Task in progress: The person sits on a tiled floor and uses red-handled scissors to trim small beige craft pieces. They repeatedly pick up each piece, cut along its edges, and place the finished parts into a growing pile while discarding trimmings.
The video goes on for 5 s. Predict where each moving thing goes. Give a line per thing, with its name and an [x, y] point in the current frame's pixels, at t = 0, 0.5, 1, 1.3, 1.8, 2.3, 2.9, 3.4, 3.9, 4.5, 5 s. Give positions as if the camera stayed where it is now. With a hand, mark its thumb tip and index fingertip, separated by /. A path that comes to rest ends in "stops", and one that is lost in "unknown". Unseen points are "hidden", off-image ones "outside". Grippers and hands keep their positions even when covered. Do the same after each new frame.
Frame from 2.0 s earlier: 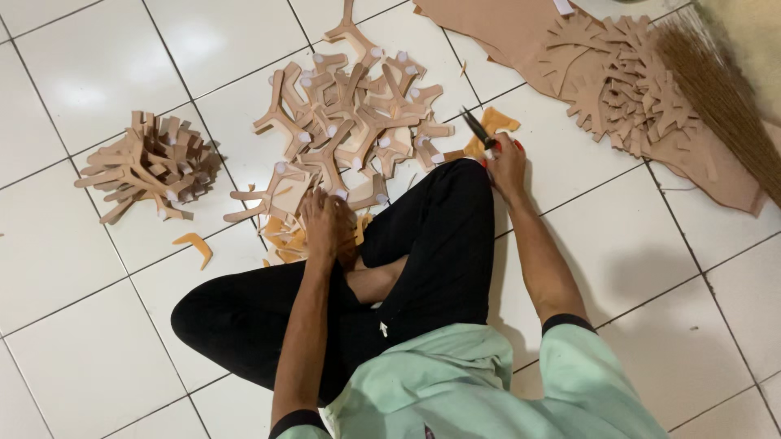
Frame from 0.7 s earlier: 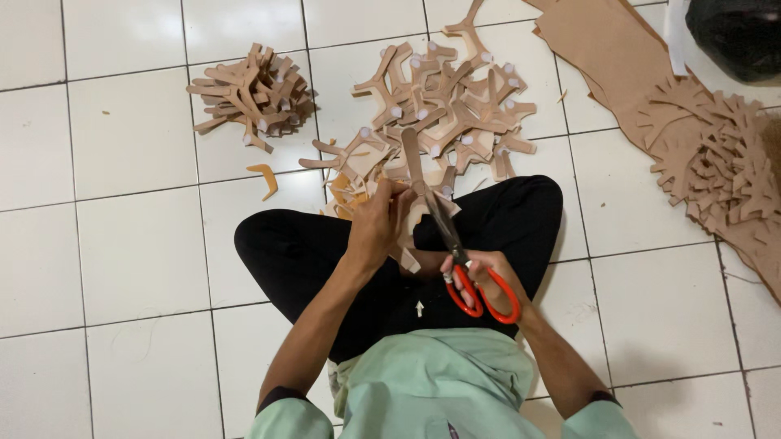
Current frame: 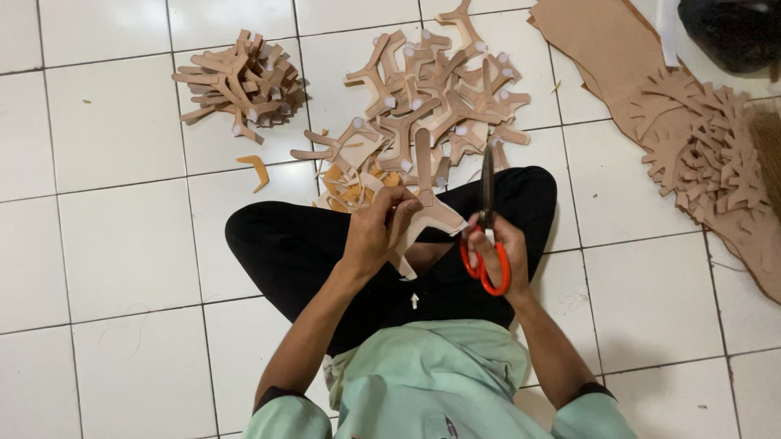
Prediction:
red-handled scissors: [487, 223] [466, 201] [427, 231] [433, 230] [431, 211] [453, 208] [446, 242] [442, 212] [462, 205] [444, 252] [443, 251]
beige branched strap piece: [425, 207] [398, 181] [378, 210] [385, 212] [387, 181] [383, 183] [366, 179] [418, 212] [432, 237] [405, 223] [406, 223]
left hand: [415, 201]/[411, 194] [372, 194]/[367, 177] [374, 202]/[370, 187] [380, 204]/[376, 190] [402, 202]/[397, 190] [400, 199]/[401, 199] [385, 195]/[385, 199] [416, 216]/[404, 194] [414, 204]/[418, 203] [393, 197]/[395, 194] [394, 196]/[396, 195]
right hand: [477, 237]/[465, 232] [436, 203]/[449, 188] [407, 247]/[431, 218] [413, 247]/[437, 217] [413, 207]/[425, 193] [425, 216]/[435, 206] [455, 237]/[431, 253] [424, 205]/[439, 190] [426, 215]/[438, 202] [457, 248]/[438, 269] [461, 252]/[442, 274]

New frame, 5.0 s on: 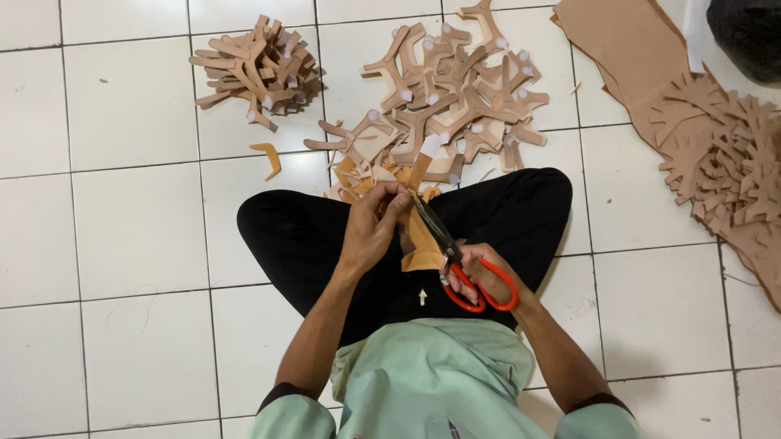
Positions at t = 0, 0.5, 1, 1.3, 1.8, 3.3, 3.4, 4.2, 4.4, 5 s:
red-handled scissors: [453, 255] [480, 222] [448, 234] [438, 248] [440, 249] [448, 250] [448, 250] [435, 255] stops
beige branched strap piece: [417, 226] [421, 192] [348, 190] [348, 198] [353, 198] [364, 175] [364, 170] [391, 171] [396, 173] [395, 160]
left hand: [407, 197]/[409, 196] [397, 185]/[396, 179] [391, 183]/[382, 162] [394, 194]/[384, 170] [391, 192]/[385, 172] [393, 197]/[400, 197] [395, 199]/[402, 201] [388, 203]/[383, 173] [394, 205]/[390, 177] [382, 190]/[387, 176]
right hand: [472, 258]/[450, 278] [453, 216]/[468, 207] [442, 240]/[433, 237] [444, 255]/[430, 265] [439, 259]/[432, 265] [446, 254]/[435, 262] [447, 256]/[437, 264] [430, 260]/[424, 266] stops

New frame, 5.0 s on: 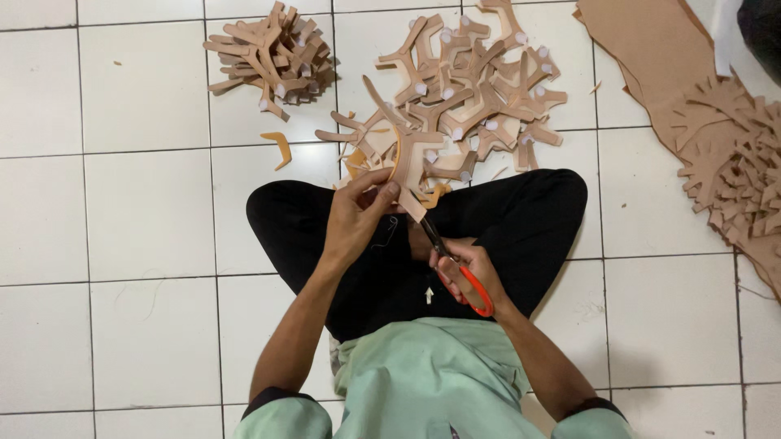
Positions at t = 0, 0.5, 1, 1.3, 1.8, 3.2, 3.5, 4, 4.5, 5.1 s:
red-handled scissors: [447, 256] [452, 243] [457, 238] [454, 237] [455, 240] [457, 235] [456, 229] [460, 235] [456, 256] [455, 263]
beige branched strap piece: [409, 156] [414, 133] [424, 145] [414, 146] [413, 161] [444, 199] [387, 190] [382, 197] [387, 192] [387, 201]
left hand: [394, 187]/[400, 172] [409, 181]/[404, 152] [432, 190]/[420, 155] [415, 166]/[415, 151] [423, 182]/[414, 157] [428, 197]/[426, 194] [393, 173]/[397, 171] [397, 181]/[399, 181] [403, 206]/[393, 191] [402, 215]/[390, 203]
right hand: [443, 261]/[435, 270] [450, 249]/[437, 252] [450, 232]/[441, 244] [452, 240]/[439, 249] [452, 238]/[444, 253] [456, 225]/[442, 240] [449, 237]/[443, 239] [457, 239]/[449, 251] [450, 268]/[446, 266] [443, 275]/[452, 280]

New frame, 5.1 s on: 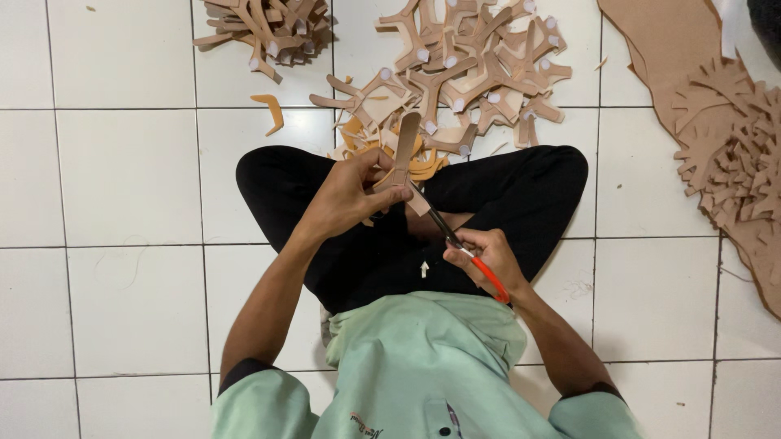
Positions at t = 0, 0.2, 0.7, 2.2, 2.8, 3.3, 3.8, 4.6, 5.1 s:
red-handled scissors: [458, 244] [455, 243] [455, 241] [465, 164] [459, 173] [444, 174] [456, 144] [566, 126] [522, 104]
beige branched strap piece: [398, 177] [401, 179] [399, 198] [255, 25] [267, 30] stops
beige branched strap piece: [431, 83] [431, 83] [431, 83] [431, 83] [431, 83] [431, 83] [466, 100] [425, 121] [409, 106]
left hand: [407, 193]/[394, 180] [401, 178]/[402, 165] [398, 188]/[397, 172] [311, 73]/[294, 66] [376, 122]/[372, 105] [414, 125]/[412, 104] [448, 102]/[453, 91] [408, 110]/[404, 94] [469, 115]/[495, 87]
right hand: [445, 255]/[453, 260] [449, 251]/[449, 259] [452, 250]/[445, 256] [464, 162]/[455, 178] [449, 169]/[447, 184] [434, 166]/[436, 183] [449, 129]/[453, 121] [544, 115]/[551, 117] [510, 102]/[533, 90]

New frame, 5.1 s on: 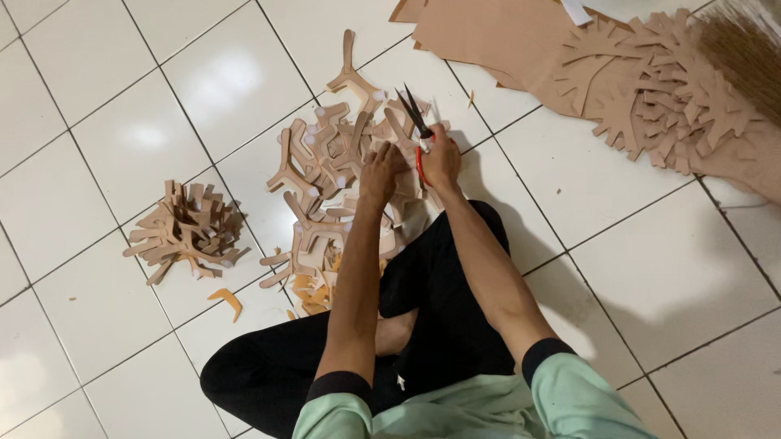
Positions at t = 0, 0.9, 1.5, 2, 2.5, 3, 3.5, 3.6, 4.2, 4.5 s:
red-handled scissors: [425, 135] [449, 178] [393, 296] [409, 289] [440, 211] [413, 283] [426, 272] [417, 261] [421, 266] [424, 271]
beige branched strap piece: [397, 140] [412, 176] [336, 266] [353, 270] [383, 247] [353, 268] [353, 260] [341, 240] [361, 258] [341, 257]
left hand: [390, 167]/[397, 133] [403, 188]/[400, 177] [330, 260]/[316, 249] [337, 273]/[332, 260] [357, 283]/[340, 257] [346, 281]/[339, 265] [353, 280]/[344, 270] [367, 287]/[356, 277] [375, 271]/[379, 267] [362, 269]/[363, 265]
right hand: [414, 140]/[426, 119] [424, 188]/[434, 176] [406, 291]/[393, 312] [419, 285]/[405, 304] [407, 228]/[417, 207] [401, 305]/[410, 270] [403, 284]/[409, 259] [402, 283]/[400, 258] [398, 272]/[405, 254] [404, 282]/[409, 266]

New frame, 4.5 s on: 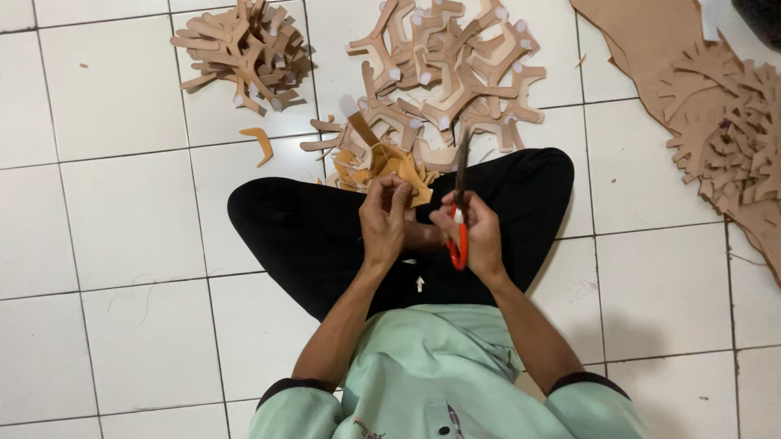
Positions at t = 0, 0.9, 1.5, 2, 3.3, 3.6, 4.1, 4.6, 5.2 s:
red-handled scissors: [459, 213] [448, 250] [459, 197] [465, 196] [457, 221] [457, 224] [461, 207] [427, 225] [430, 232]
beige branched strap piece: [390, 165] [379, 172] [426, 190] [437, 229] [400, 214] [400, 222] [400, 187] [335, 170] [339, 178]
left hand: [407, 184]/[406, 183] [394, 190]/[393, 188] [427, 214]/[414, 189] [423, 198]/[423, 197] [398, 191]/[397, 181] [402, 201]/[399, 191] [393, 190]/[386, 181] [364, 172]/[362, 169] [372, 179]/[369, 171]
right hand: [436, 216]/[445, 203] [469, 246]/[437, 268] [434, 188]/[449, 173] [429, 202]/[442, 189] [436, 234]/[459, 208] [437, 238]/[459, 210] [433, 218]/[442, 198] [430, 233]/[416, 238] [432, 242]/[422, 249]

